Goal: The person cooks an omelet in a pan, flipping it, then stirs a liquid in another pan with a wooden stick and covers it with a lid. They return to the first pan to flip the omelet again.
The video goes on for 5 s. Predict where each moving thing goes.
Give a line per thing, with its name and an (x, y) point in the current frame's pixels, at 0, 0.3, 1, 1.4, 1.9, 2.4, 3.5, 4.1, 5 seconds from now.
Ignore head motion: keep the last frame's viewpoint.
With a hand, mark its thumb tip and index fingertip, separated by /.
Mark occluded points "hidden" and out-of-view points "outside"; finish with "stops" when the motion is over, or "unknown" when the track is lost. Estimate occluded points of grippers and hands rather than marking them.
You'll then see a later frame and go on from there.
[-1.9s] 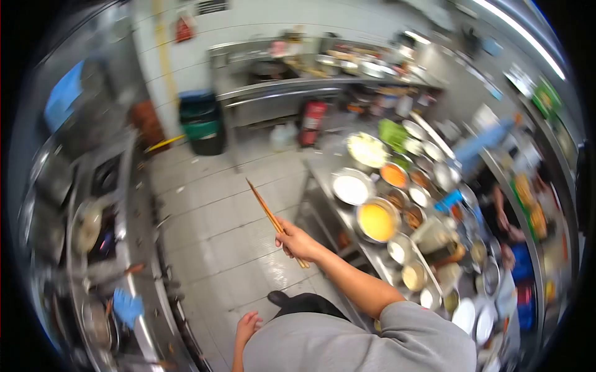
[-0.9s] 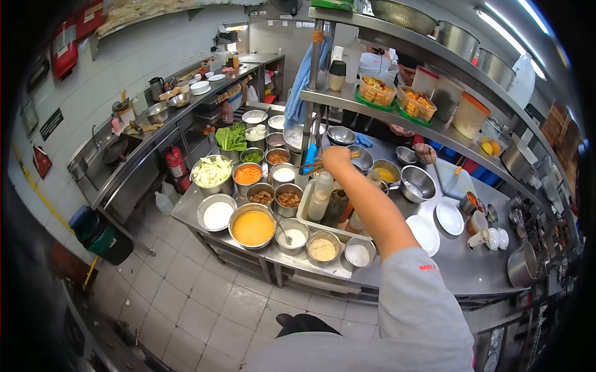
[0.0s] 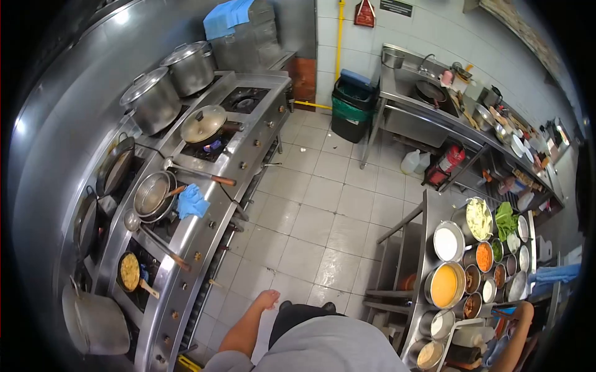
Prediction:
long wooden chopsticks: (506, 312) (515, 305) (384, 257) (300, 216) (241, 169) (253, 120) (205, 125) (239, 117) (234, 79)
glass lid with black knob: (203, 123) (203, 123) (203, 123) (203, 123) (203, 123) (203, 123) (203, 116) (218, 82) (249, 82)
left hand: (279, 292)/(280, 293) (279, 293)/(280, 295) (247, 295)/(249, 296) (247, 268)/(251, 266) (257, 170)/(261, 167) (264, 125)/(265, 126) (222, 125)/(216, 128) (243, 118)/(238, 118) (231, 83)/(227, 81)
right hand: (509, 321)/(515, 320) (524, 298)/(526, 300) (392, 276)/(392, 272) (310, 229)/(307, 232) (267, 166)/(266, 168) (281, 136)/(282, 144) (203, 109)/(195, 106) (219, 75)/(216, 72) (239, 74)/(232, 73)

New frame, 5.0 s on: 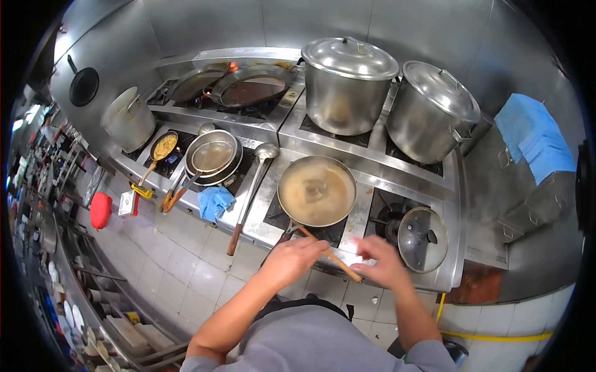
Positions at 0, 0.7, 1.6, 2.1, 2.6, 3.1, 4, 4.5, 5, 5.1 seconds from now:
long wooden chopsticks: (330, 255) (334, 184) (328, 171) (321, 206) (339, 186) (354, 183) (341, 183) (327, 187) (319, 185) (320, 180)
brown piece of meat: (316, 190) (308, 189) (293, 184) (286, 181) (286, 181) (286, 181) (297, 188) (292, 188) (288, 185) (285, 183)
left hand: (316, 250)/(321, 240) (219, 278)/(221, 277) (223, 314)/(225, 314) (224, 320)/(225, 320) (222, 316)/(223, 314) (225, 320)/(225, 319) stops
right hand: (360, 257)/(359, 240) (348, 177)/(349, 176) (337, 162)/(340, 162) (331, 212)/(329, 207) (348, 191)/(347, 187) (366, 179)/(366, 180) (349, 171)/(353, 175) (336, 176)/(340, 179) (321, 178)/(326, 179) (325, 171)/(330, 174)

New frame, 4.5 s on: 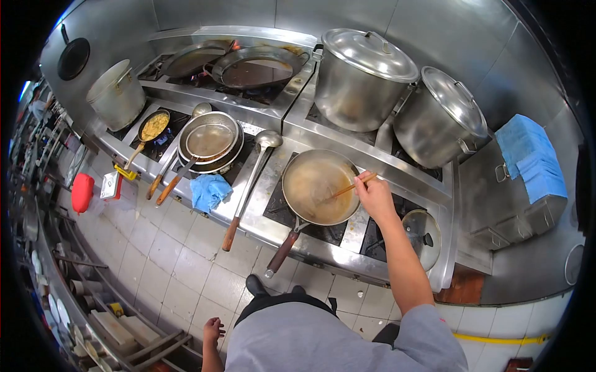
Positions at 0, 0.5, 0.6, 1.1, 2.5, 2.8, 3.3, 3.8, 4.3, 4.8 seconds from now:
long wooden chopsticks: (347, 189) (340, 186) (343, 182) (344, 171) (345, 178) (350, 175) (339, 184) (359, 183) (366, 198) (332, 220)
brown piece of meat: (321, 192) (317, 187) (315, 186) (313, 182) (317, 190) (315, 192) (312, 188) (317, 185) stops
right hand: (358, 178)/(361, 182) (344, 179)/(348, 181) (350, 173)/(354, 176) (350, 160)/(353, 164) (351, 165)/(354, 168) (355, 161)/(359, 166) (345, 177)/(348, 179) (367, 171)/(368, 177) (373, 193)/(375, 197) (335, 226)/(334, 221)

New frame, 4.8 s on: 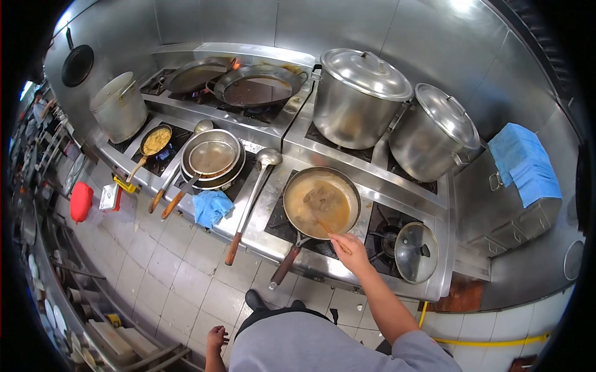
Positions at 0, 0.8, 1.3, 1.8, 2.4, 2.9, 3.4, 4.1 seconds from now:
long wooden chopsticks: (332, 234) (368, 198) (362, 200) (369, 215) (342, 224) (339, 247) (249, 261) (225, 341)
glass lid with black knob: (416, 252) (416, 252) (416, 252) (416, 252) (416, 252) (416, 252) (416, 252) (406, 237)
brown piece of meat: (319, 199) (319, 199) (313, 206) (323, 222) (321, 210) stops
left hand: (223, 327)/(224, 326) (221, 325)/(222, 325) (220, 328)/(221, 328) (220, 326)/(221, 325) (222, 327)/(222, 326) (259, 283)/(267, 277) (262, 274)/(268, 268) (227, 347)/(226, 345)
right hand: (336, 240)/(334, 235) (381, 195)/(377, 196) (378, 194)/(372, 196) (385, 204)/(380, 208) (354, 223)/(351, 224) (342, 262)/(339, 258) (389, 255)/(391, 240) (413, 235)/(416, 224)

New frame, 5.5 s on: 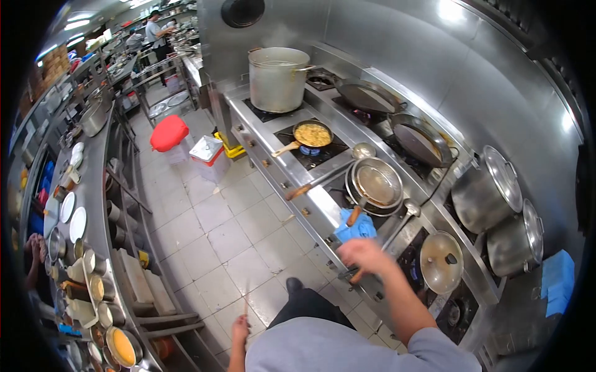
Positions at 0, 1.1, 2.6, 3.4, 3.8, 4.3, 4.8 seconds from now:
long wooden chopsticks: (246, 308) (188, 245) hidden (209, 169) (224, 187) (238, 201) (207, 200)
left hand: (246, 317)/(248, 316) (184, 251)/(186, 253) (182, 155)/(184, 158) (207, 161)/(209, 164) (222, 185)/(224, 189) (227, 201)/(226, 205) (198, 200)/(202, 201)
right hand: (350, 252)/(347, 254) (301, 151)/(300, 159) (295, 155)/(296, 163) (258, 217)/(255, 222) (274, 281)/(272, 283) (306, 282)/(304, 287) (274, 185)/(272, 187)

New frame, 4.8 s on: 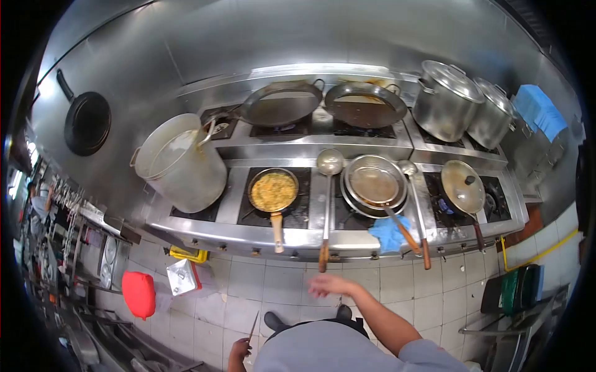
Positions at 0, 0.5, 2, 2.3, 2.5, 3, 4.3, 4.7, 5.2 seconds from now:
long wooden chopsticks: (252, 332) (210, 336) hidden (210, 327) (217, 338) (208, 324) (230, 313) (233, 327) (218, 334)
small frying pan with light wooden handle: (273, 192) (271, 194) hidden (301, 169) (298, 208) (269, 196) (271, 194) stops
yellow omelet: (273, 192) (271, 194) hidden (300, 168) (298, 209) (269, 197) (270, 195) stops
left hand: (248, 342)/(249, 337) (207, 346)/(211, 343) unknown
right hand: (314, 282)/(309, 283) (270, 227)/(273, 232) unknown

